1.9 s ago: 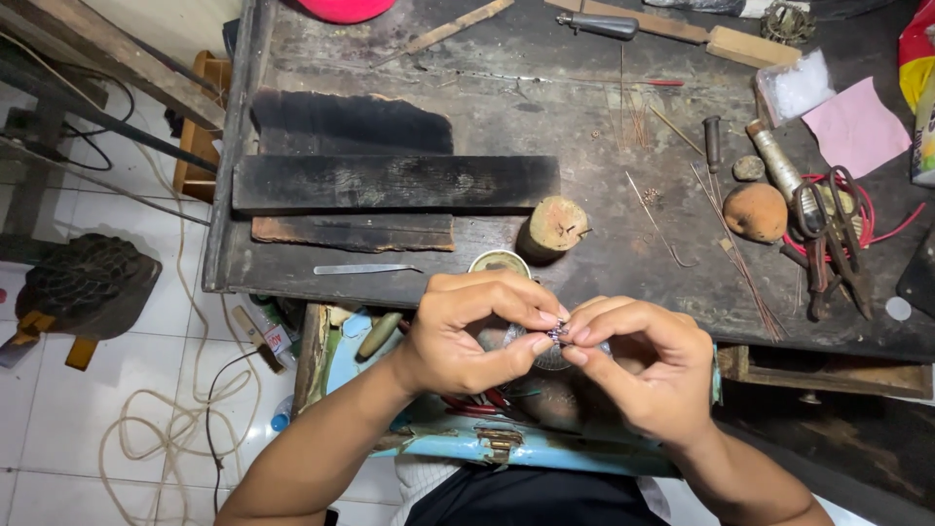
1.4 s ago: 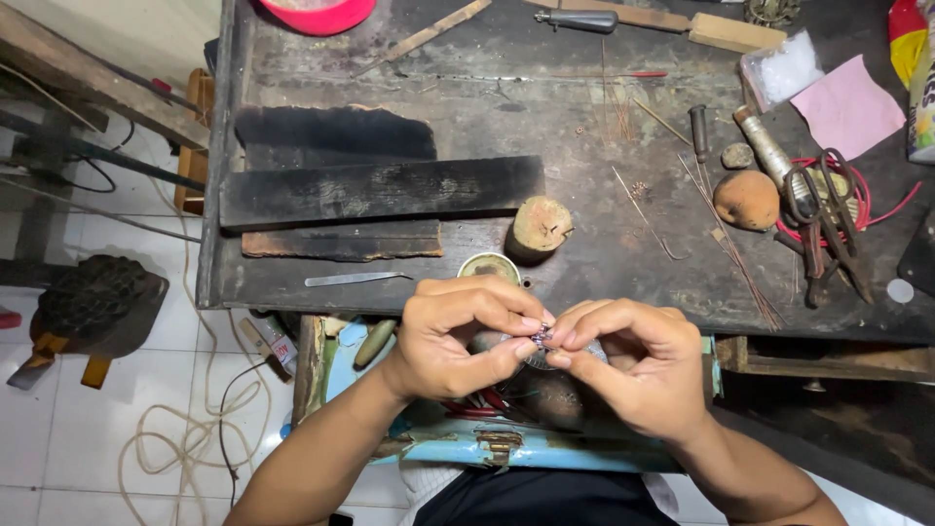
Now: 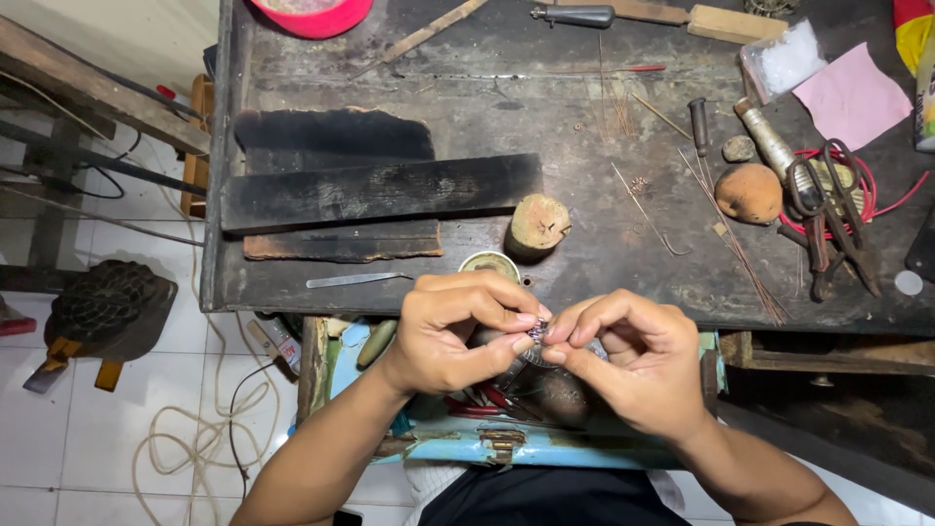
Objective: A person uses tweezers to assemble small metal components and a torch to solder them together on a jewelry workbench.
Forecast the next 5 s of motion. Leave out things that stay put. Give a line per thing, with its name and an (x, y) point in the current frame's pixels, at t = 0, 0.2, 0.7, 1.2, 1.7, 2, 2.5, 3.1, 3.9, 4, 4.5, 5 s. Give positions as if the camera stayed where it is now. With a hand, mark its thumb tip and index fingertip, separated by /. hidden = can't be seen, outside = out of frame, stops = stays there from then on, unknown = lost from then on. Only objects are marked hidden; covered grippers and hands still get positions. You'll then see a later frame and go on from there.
right hand: (559, 357)/(584, 346) (556, 362)/(586, 355) (561, 356)/(559, 344) (558, 351)/(558, 342) (561, 350)/(556, 340) (560, 352)/(556, 340) (556, 355)/(564, 342) stops

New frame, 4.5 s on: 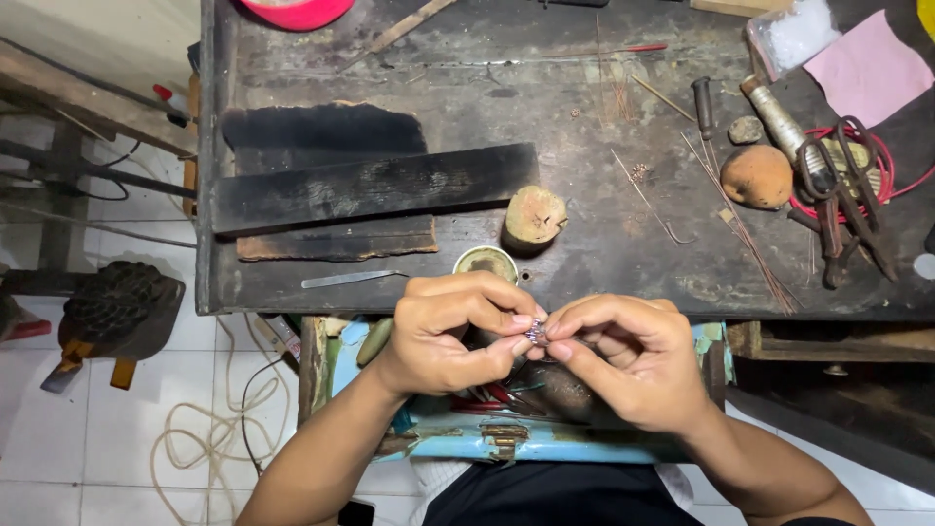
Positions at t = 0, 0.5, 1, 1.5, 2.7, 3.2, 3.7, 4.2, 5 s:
small copper filigree jewelry piece: (536, 333) (535, 336) (535, 337) (536, 333) (487, 267) (495, 265) (503, 267) stops
left hand: (519, 346)/(515, 335) (514, 354)/(513, 343) (529, 339)/(522, 344) (530, 336)/(519, 343) (478, 270)/(473, 269) (480, 268)/(479, 262) (492, 273)/(491, 262) (498, 276)/(495, 264) (501, 272)/(497, 266)
right hand: (561, 352)/(560, 340) (560, 353)/(561, 343) (550, 346)/(553, 341) (552, 343)/(558, 338) (544, 321)/(544, 286) (565, 310)/(565, 311) (523, 290)/(511, 291) (517, 281)/(539, 273) (521, 273)/(542, 279)

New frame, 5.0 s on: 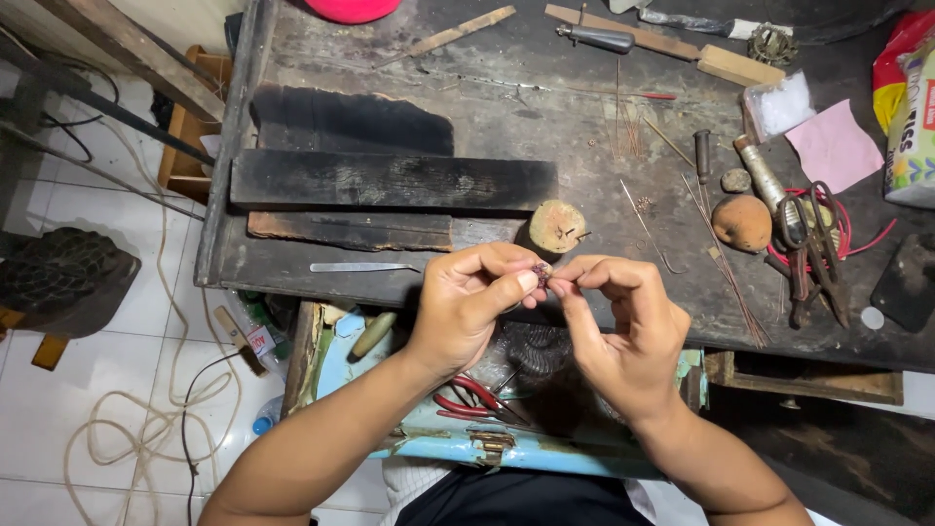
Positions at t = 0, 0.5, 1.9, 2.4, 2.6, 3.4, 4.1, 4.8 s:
small copper filigree jewelry piece: (541, 273) (537, 271) (538, 267) (538, 266) (536, 265) (543, 272) (542, 278) (555, 288)
left hand: (534, 278)/(528, 273) (532, 275)/(527, 270) (529, 272)/(520, 283) (531, 275)/(519, 293) (531, 273)/(519, 292) (535, 280)/(523, 286) (546, 288)/(531, 302) (554, 298)/(548, 283)
right hand: (560, 277)/(582, 284) (545, 278)/(550, 278) (535, 277)/(547, 280) (538, 278)/(548, 284) (539, 276)/(548, 284) (544, 285)/(554, 285) (540, 289)/(556, 290) (570, 290)/(589, 261)

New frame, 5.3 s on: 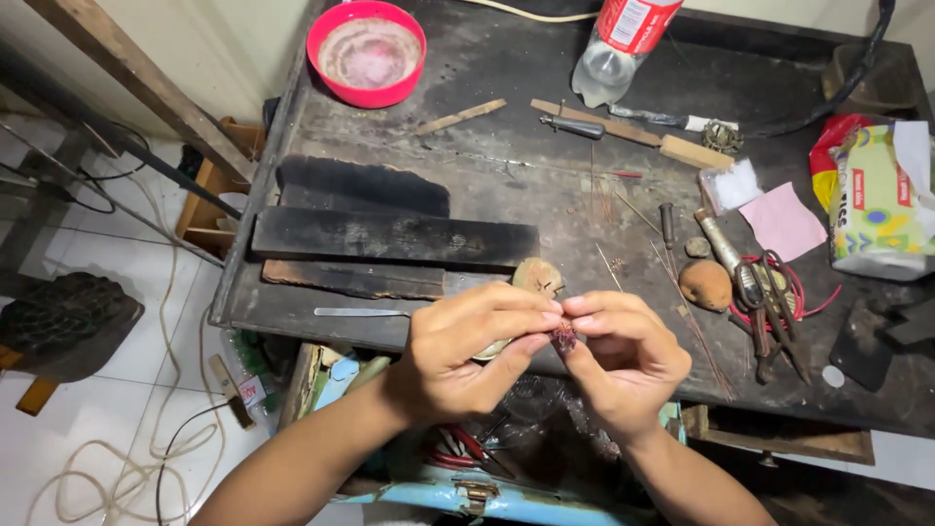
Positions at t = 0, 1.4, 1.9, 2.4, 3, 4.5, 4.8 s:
small copper filigree jewelry piece: (564, 338) (565, 352) (564, 353) (567, 361) (566, 364) (598, 324) (599, 328)
left hand: (540, 340)/(551, 325) (544, 369)/(557, 355) (538, 375)/(558, 353) (543, 374)/(565, 360) (538, 378)/(564, 356) (573, 337)/(579, 318) (564, 345)/(584, 323)
right hand: (564, 342)/(584, 327) (564, 367)/(573, 347) (557, 363)/(571, 349) (564, 359)/(571, 354) (562, 361)/(568, 358) (579, 322)/(611, 313) (582, 331)/(612, 320)

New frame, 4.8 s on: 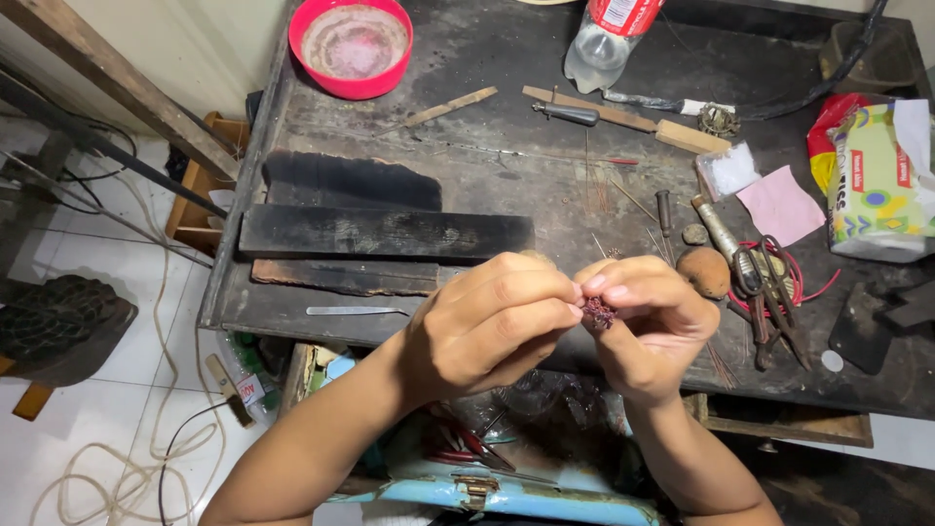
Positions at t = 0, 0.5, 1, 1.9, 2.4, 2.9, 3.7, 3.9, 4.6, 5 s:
small copper filigree jewelry piece: (598, 313) (596, 312) (600, 310) (607, 321) (607, 316) (604, 304) (610, 300) (580, 345) (540, 355) (535, 355)
left hand: (561, 330)/(582, 307) (559, 329)/(581, 305) (578, 308)/(586, 295) (581, 310)/(590, 305) (572, 294)/(575, 287) (461, 325)/(447, 294) (451, 331)/(451, 325) (448, 338)/(448, 332) (451, 339)/(453, 339) (450, 338)/(452, 340)
right hand: (579, 316)/(610, 304) (582, 315)/(604, 299) (589, 308)/(614, 297) (595, 324)/(617, 312) (596, 313)/(618, 309) (598, 302)/(623, 300) (608, 302)/(630, 291) (584, 357)/(595, 334) (545, 365)/(549, 342) (538, 366)/(545, 342)

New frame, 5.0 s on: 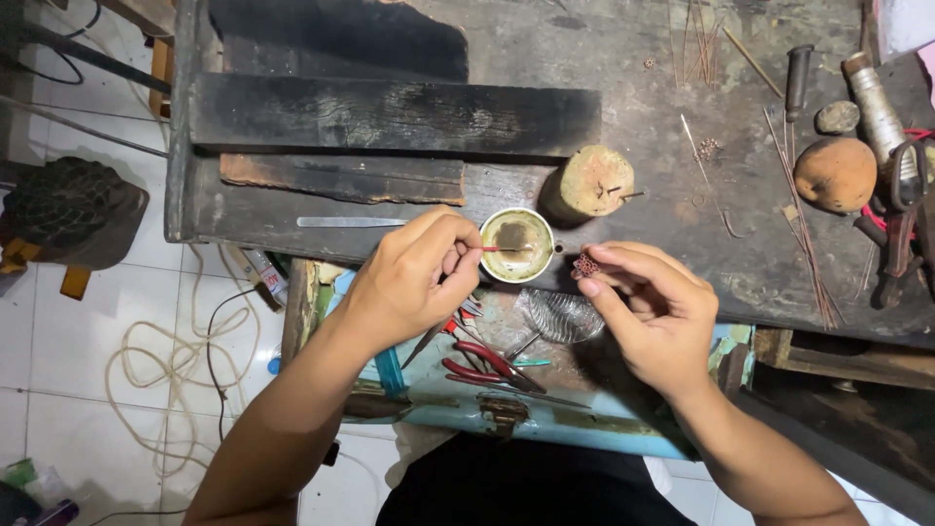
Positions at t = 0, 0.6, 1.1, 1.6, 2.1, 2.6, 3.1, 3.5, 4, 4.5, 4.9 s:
small copper filigree jewelry piece: (586, 266) (588, 268) (588, 268) (585, 279) (581, 284) stops
thin red-handled applicator: (498, 248) (496, 248) (498, 254) (533, 287) stops
left hand: (475, 249)/(477, 253) (476, 251)/(479, 252) (478, 253)/(480, 257) (501, 286)/(504, 287) (507, 283)/(512, 284) (509, 283)/(515, 283) stops
right hand: (588, 279)/(601, 251) (587, 282)/(603, 254) (587, 283)/(600, 260) (584, 287)/(592, 272) (581, 295)/(586, 277) (579, 293)/(579, 277) stops

